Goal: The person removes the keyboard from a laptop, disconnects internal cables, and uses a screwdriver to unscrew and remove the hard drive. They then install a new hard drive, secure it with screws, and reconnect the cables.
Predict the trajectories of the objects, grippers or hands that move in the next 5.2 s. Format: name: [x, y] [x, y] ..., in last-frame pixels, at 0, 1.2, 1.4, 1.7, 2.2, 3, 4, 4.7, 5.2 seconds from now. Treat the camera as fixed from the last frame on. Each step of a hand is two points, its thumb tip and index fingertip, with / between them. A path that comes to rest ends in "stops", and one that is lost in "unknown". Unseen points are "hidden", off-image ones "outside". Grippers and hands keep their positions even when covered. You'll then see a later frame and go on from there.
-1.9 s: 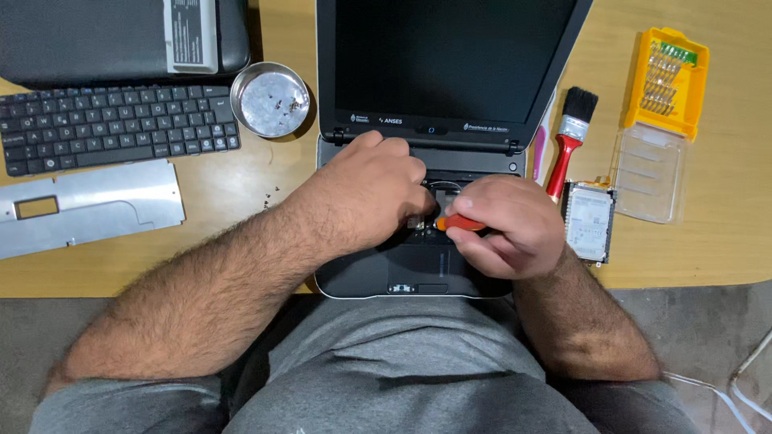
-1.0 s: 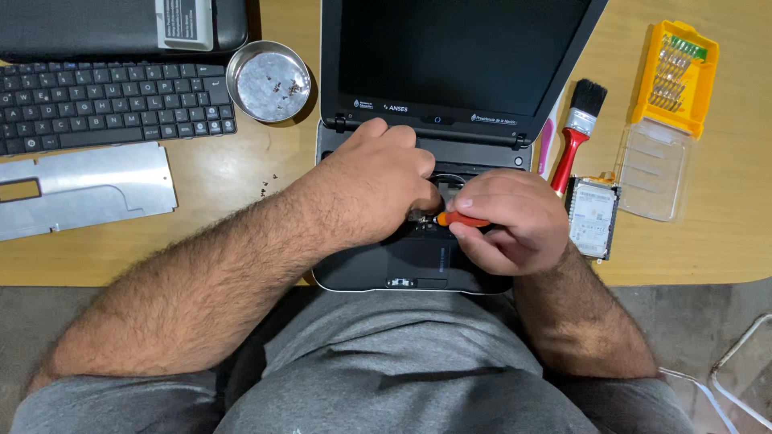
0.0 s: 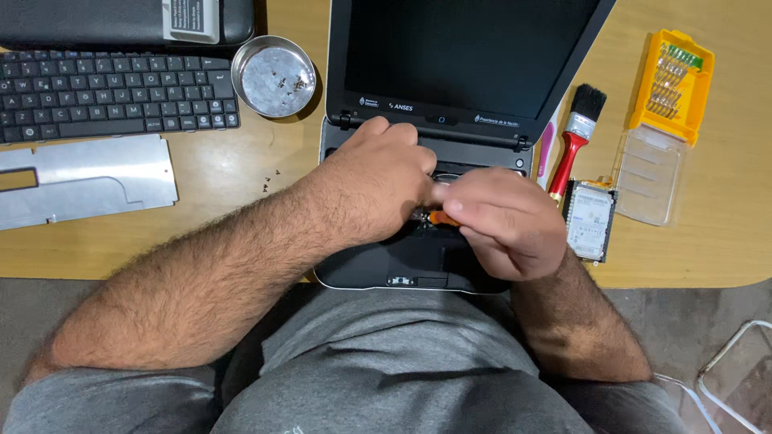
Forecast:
red and orange screwdriver: [443, 218] [447, 222] [450, 216] [448, 216] [443, 215] [444, 221] hidden [459, 223] [455, 224]
left hand: [425, 196]/[413, 203] [420, 205]/[413, 200] [421, 202]/[416, 198] [420, 199]/[415, 195] [418, 197]/[416, 195] [421, 196]/[419, 194] [402, 176]/[403, 181] [403, 183]/[402, 186] [406, 191]/[407, 199]
right hand: [452, 230]/[442, 214] [442, 237]/[448, 232] [440, 230]/[446, 222] [447, 233]/[456, 221] [432, 227]/[445, 215] [434, 228]/[445, 225] [444, 211]/[441, 208] [439, 218]/[433, 209] [433, 223]/[430, 214]

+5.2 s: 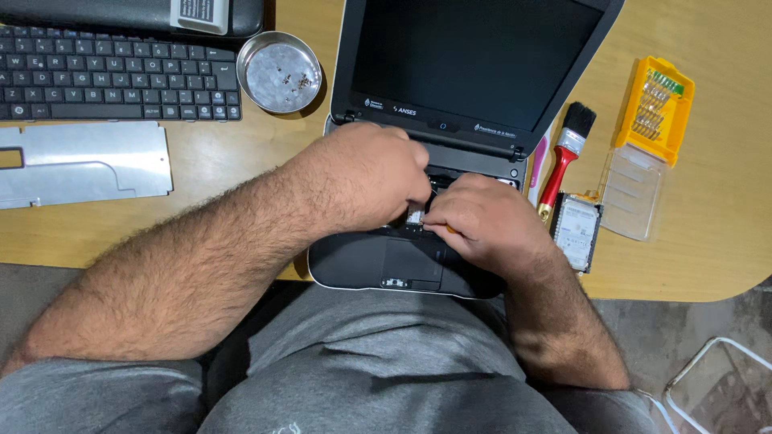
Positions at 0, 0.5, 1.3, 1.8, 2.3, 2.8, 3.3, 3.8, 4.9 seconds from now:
red and orange screwdriver: [451, 229] [465, 225] [481, 241] [595, 240] [583, 240] [579, 235] stops
left hand: [406, 194]/[407, 202] [405, 185]/[407, 183] [459, 229]/[452, 218] [448, 211]/[457, 189] [427, 183]/[428, 178] [414, 191]/[420, 186] [413, 193]/[420, 190] [412, 194]/[415, 192] [415, 187]/[417, 188]
right hand: [430, 227]/[427, 218] [446, 218]/[440, 216] [487, 260]/[506, 269] [595, 243]/[601, 261] [565, 235]/[576, 243] [454, 214]/[453, 209] [436, 224]/[433, 219] stops

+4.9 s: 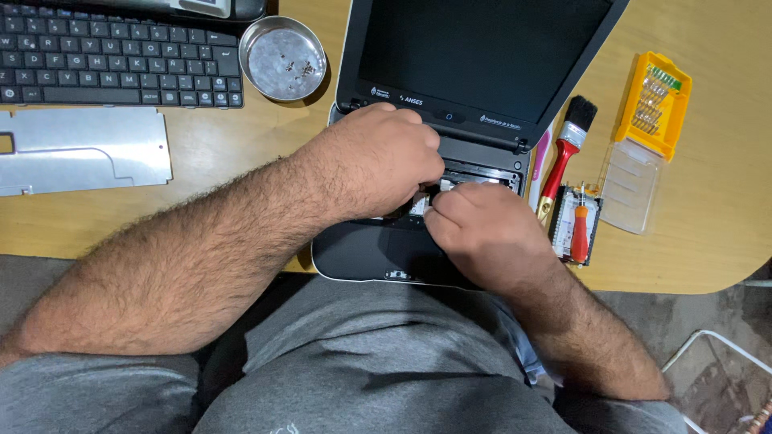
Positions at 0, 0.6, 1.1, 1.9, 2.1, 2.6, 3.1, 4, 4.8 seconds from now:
red and orange screwdriver: [580, 227] [580, 227] [580, 227] [580, 227] [580, 227] [580, 227] [568, 222] [665, 219] [673, 224]
left hand: [420, 179]/[422, 179] [423, 175]/[422, 181] [414, 169]/[425, 164] [416, 181]/[425, 175] [412, 181]/[420, 178] [402, 197]/[408, 187] [403, 196]/[407, 189] [404, 196]/[410, 193] [408, 199]/[408, 194]
right hand: [436, 218]/[434, 215] [435, 216]/[434, 213] [431, 213]/[431, 211] [433, 231]/[427, 209] [436, 236]/[429, 215] [613, 237]/[624, 212] [558, 244]/[573, 213] [661, 238]/[662, 234] [547, 238]/[607, 211]

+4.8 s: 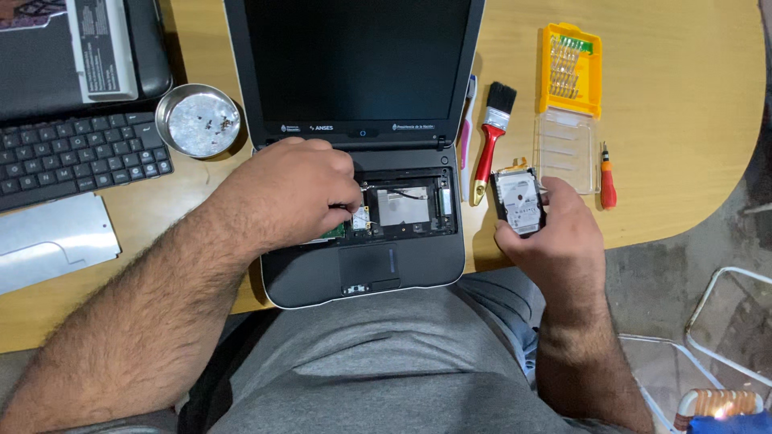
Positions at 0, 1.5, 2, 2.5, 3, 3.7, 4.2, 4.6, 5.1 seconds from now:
silver laptop hard drive: [519, 201] [413, 207] stops
right hand: [499, 218]/[543, 179] [427, 230]/[408, 189] [427, 230]/[414, 193] [428, 230]/[412, 197] [426, 234]/[409, 201] [430, 238]/[406, 204] [427, 234]/[409, 199] [417, 237]/[408, 199] [410, 234]/[403, 203]

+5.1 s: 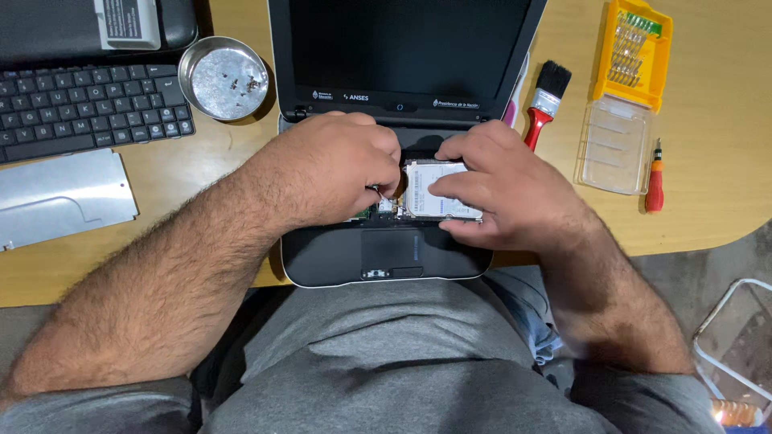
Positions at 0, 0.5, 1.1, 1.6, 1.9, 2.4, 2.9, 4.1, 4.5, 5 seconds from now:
left hand: [375, 200]/[383, 194] [373, 198]/[384, 194] [370, 199]/[384, 192] [369, 200]/[384, 195] [370, 199]/[381, 197] [369, 201]/[380, 196] [369, 200]/[382, 197] [368, 207]/[382, 196] [370, 203]/[374, 195] [379, 218]/[390, 194]
right hand: [436, 223]/[433, 189] [435, 223]/[434, 185] [436, 226]/[428, 188] [437, 224]/[431, 195] [441, 222]/[433, 195] [438, 228]/[428, 193] [438, 229]/[430, 192] [460, 224]/[458, 195] [473, 225]/[467, 176] [468, 216]/[470, 176]

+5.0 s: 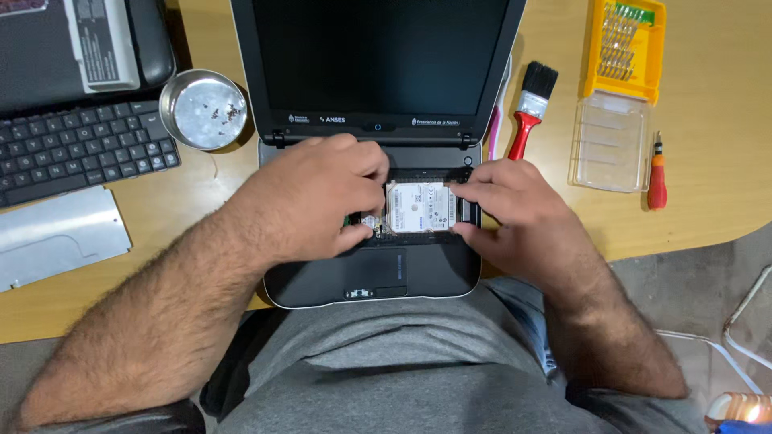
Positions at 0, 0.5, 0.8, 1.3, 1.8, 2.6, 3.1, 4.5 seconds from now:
silver laptop hard drive: [423, 207] [422, 207] [425, 210] [422, 209] [397, 205] stops
left hand: [365, 235]/[375, 211] [382, 240]/[388, 216] [383, 242]/[387, 221] [372, 218]/[357, 212] [353, 215]/[346, 195] [355, 211]/[350, 191] [361, 199]/[356, 190] [358, 203]/[355, 195]
right hand: [456, 228]/[453, 189] [428, 250]/[420, 210] [424, 252]/[424, 223] [443, 242]/[444, 220] [371, 205]/[377, 186] [374, 203]/[377, 187] [375, 201]/[379, 191] [377, 201]/[385, 192]

